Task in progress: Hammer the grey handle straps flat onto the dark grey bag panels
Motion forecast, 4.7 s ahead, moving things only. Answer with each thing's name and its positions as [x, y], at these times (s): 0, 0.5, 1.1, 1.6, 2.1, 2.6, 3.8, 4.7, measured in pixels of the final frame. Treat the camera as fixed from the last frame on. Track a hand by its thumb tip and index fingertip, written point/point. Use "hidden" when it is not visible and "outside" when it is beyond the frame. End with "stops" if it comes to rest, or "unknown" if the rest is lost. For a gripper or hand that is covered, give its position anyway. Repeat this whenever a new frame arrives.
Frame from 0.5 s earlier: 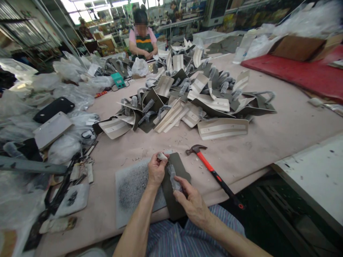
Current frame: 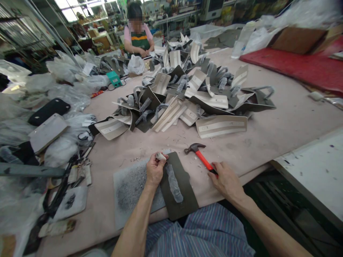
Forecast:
red and black claw hammer: [211, 169] [212, 181] [207, 138] [209, 164] [216, 174] [216, 174] [216, 174] [190, 175]
cylindrical metal punch: [160, 157] [162, 158] [166, 159] [166, 160] [161, 156] [153, 156] [157, 167] [161, 170]
dark grey bag panel with handle: [177, 186] [177, 186] [177, 186] [177, 186] [177, 189] [178, 192] [173, 196] [172, 209]
left hand: [165, 158]/[162, 154] [167, 160]/[165, 156] [168, 163]/[169, 158] [168, 163]/[169, 158] [166, 157]/[162, 154] [161, 157]/[158, 155] [163, 169]/[161, 165] [163, 172]/[165, 169]
right hand: [211, 171]/[212, 165] [204, 173]/[204, 173] [205, 153]/[207, 158] [205, 166]/[208, 171] [177, 191]/[172, 188] [170, 179]/[173, 172] [176, 185]/[174, 176] [188, 176]/[195, 180]

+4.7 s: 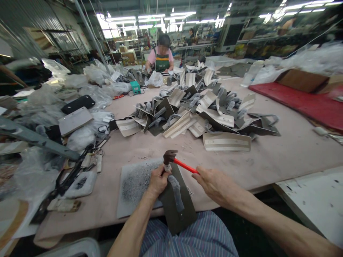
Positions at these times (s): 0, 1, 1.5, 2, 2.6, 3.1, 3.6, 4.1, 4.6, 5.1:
red and black claw hammer: [196, 172] [209, 178] [209, 178] [209, 178] [209, 178] [209, 178] [209, 178] [210, 177] [209, 156] [207, 148]
cylindrical metal punch: [168, 168] [167, 168] [144, 169] [145, 169] [147, 169] [145, 163] [167, 154] [168, 154] [172, 156] [173, 157]
dark grey bag panel with handle: [177, 198] [177, 197] [177, 169] hidden hidden hidden hidden hidden hidden hidden
dark grey bag panel with handle: hidden hidden [169, 121] [169, 121] [167, 124] [175, 184] stops
left hand: [169, 170]/[171, 168] [170, 170]/[170, 166] [151, 170]/[148, 167] unknown
right hand: [194, 172]/[199, 178] [185, 190]/[175, 177] [185, 154]/[183, 149] [120, 174]/[115, 161] [169, 128]/[166, 125] [184, 186]/[178, 178] [189, 184]/[185, 175] [210, 180]/[210, 177] [203, 161]/[204, 169] [205, 150]/[206, 156]

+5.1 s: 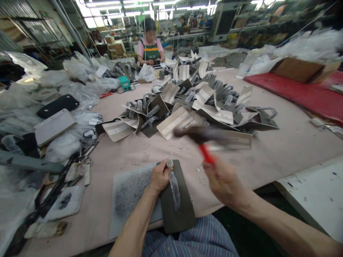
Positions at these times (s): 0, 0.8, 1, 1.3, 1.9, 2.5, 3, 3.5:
red and black claw hammer: [210, 159] [215, 183] [215, 183] [215, 183] [215, 183] [212, 181] [213, 165] [216, 172]
cylindrical metal punch: [169, 164] [167, 163] [150, 153] [155, 159] [163, 164] [165, 165] [169, 165] [170, 168]
dark grey bag panel with handle: [176, 196] [177, 200] [164, 189] [179, 201] [179, 198] [183, 200] stops
left hand: [170, 168]/[173, 165] [170, 165]/[168, 161] [159, 155]/[154, 151] [161, 161]/[157, 156] [169, 165]/[166, 162] [171, 166]/[169, 163] [172, 170]/[173, 167] [172, 172]/[174, 169]
right hand: [208, 162]/[209, 167] [179, 193]/[169, 189] [178, 185]/[177, 184] [173, 185]/[175, 180] [183, 184]/[184, 174] [211, 183]/[212, 182] [207, 170]/[205, 176] [215, 172]/[212, 176]

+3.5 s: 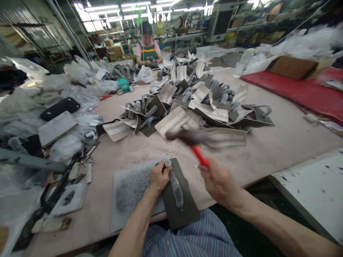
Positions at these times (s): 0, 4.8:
right hand: [205, 163]/[204, 168] [203, 76]/[205, 75]

